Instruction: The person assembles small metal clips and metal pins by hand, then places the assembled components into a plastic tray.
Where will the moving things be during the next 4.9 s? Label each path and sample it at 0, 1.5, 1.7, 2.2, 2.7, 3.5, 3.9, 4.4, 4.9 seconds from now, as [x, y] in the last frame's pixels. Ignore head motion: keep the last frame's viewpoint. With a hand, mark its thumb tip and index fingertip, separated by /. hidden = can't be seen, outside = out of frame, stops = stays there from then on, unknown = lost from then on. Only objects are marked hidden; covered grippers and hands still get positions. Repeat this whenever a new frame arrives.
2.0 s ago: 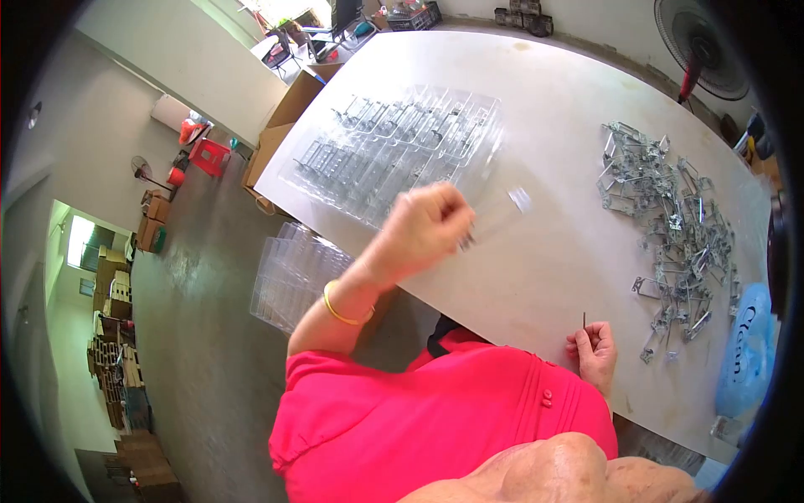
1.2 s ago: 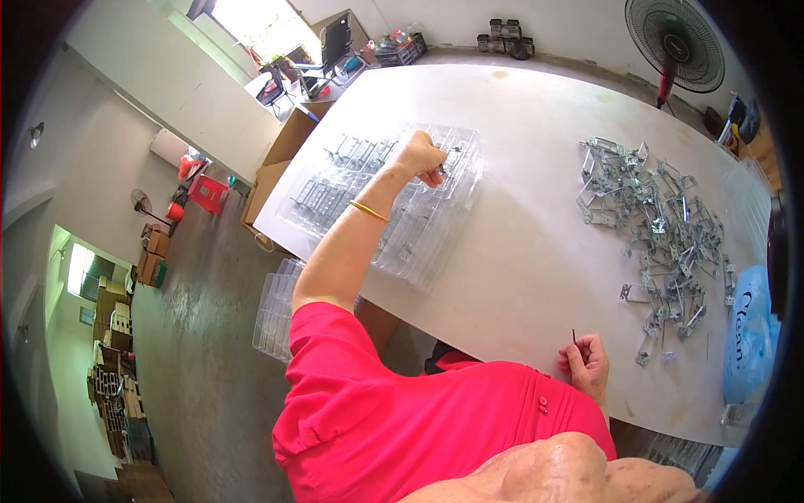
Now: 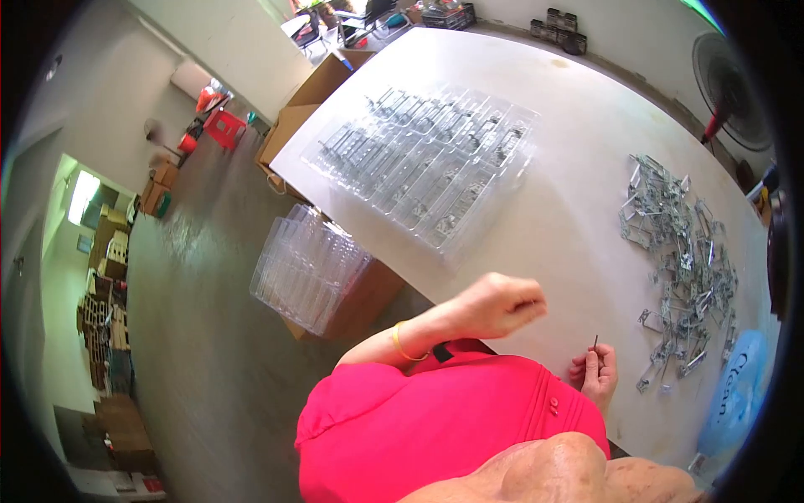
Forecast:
clear plastic tray: [305, 269] [305, 269] [305, 269] [259, 262] [228, 283] [380, 93] [460, 130] [477, 140] [479, 139]
left hand: [539, 308]/[536, 305] [347, 259]/[349, 262] [312, 276]/[307, 274] [309, 287]/[302, 283] [272, 297]/[269, 296] [338, 131]/[333, 134] [391, 136]/[382, 139] [404, 143]/[396, 143] [407, 143]/[398, 142]
right hand: [593, 352]/[590, 352] [592, 351]/[596, 350] [597, 352]/[600, 350] stops

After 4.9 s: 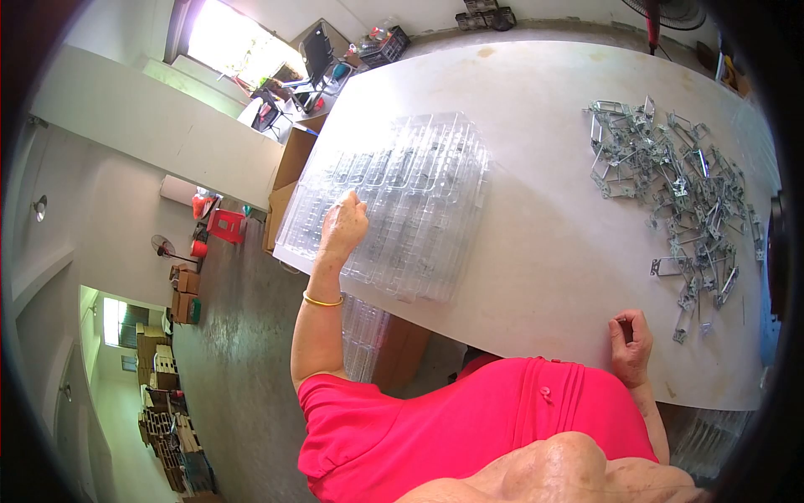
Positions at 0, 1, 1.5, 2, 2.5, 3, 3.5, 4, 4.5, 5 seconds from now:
left hand: [364, 205]/[358, 207] [368, 206]/[362, 208] [369, 206]/[361, 208] [370, 207]/[363, 211] [372, 208]/[364, 214] [363, 207]/[358, 215] [367, 211]/[360, 217] [367, 212]/[362, 217] [368, 212]/[362, 217] [319, 207]/[315, 212]

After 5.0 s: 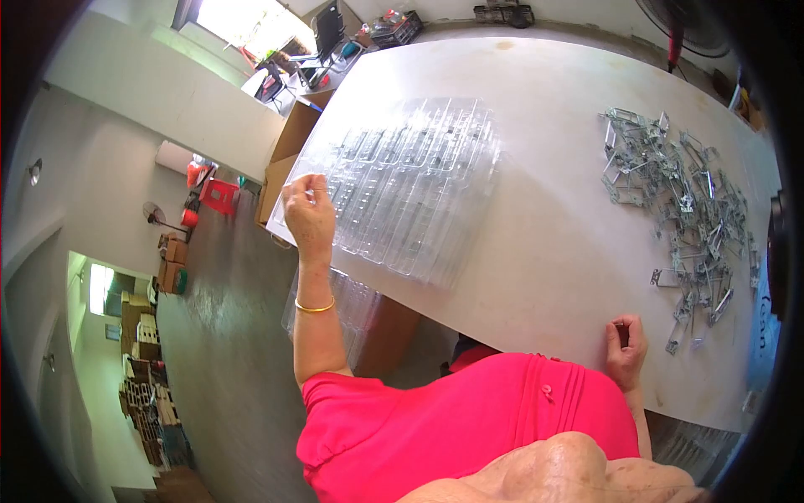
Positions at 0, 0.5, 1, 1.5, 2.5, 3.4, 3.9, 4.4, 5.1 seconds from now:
clear plastic tray: [400, 180] [381, 186] [389, 181] [393, 175] [395, 178] [394, 180] [394, 180] [394, 180] [396, 194]
left hand: [325, 178]/[319, 183] [261, 218]/[268, 212] [278, 208]/[286, 208] [277, 207]/[287, 209] [277, 208]/[288, 212] [326, 256]/[321, 253] [368, 265]/[355, 255] [367, 266]/[351, 257] [357, 267]/[336, 259]
right hand: [614, 326]/[618, 326] [612, 324]/[616, 325] [615, 323]/[618, 324] [613, 325]/[617, 325] [612, 325]/[617, 326] [615, 323]/[617, 323] [618, 322]/[620, 322] [623, 312]/[626, 313] [628, 304]/[635, 304]

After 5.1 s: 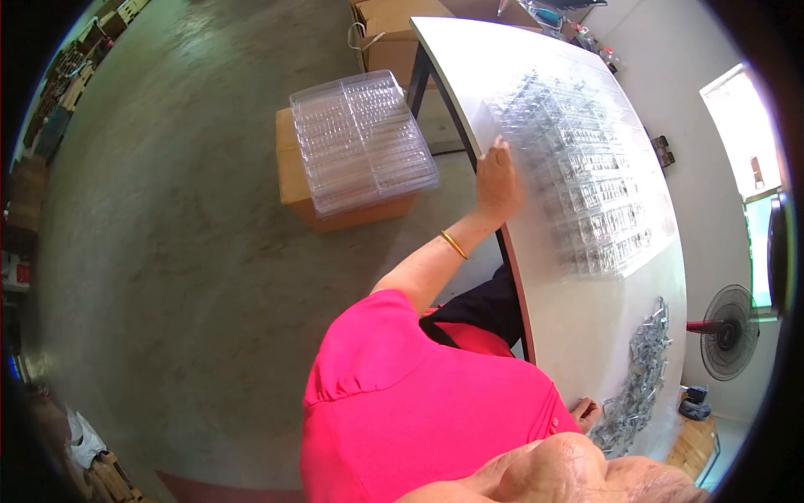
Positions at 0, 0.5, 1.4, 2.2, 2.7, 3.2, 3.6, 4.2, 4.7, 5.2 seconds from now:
clear plastic tray: [578, 171] [580, 175] [587, 176] [594, 175] [593, 174] [597, 186] stops
left hand: [508, 167]/[509, 141] [498, 134]/[490, 105] [504, 133]/[505, 110] [505, 118]/[515, 96] [509, 114]/[519, 102] [532, 179]/[544, 169] [558, 331]/[561, 329] [556, 324]/[563, 324] [554, 324]/[562, 324] [611, 379]/[612, 377]

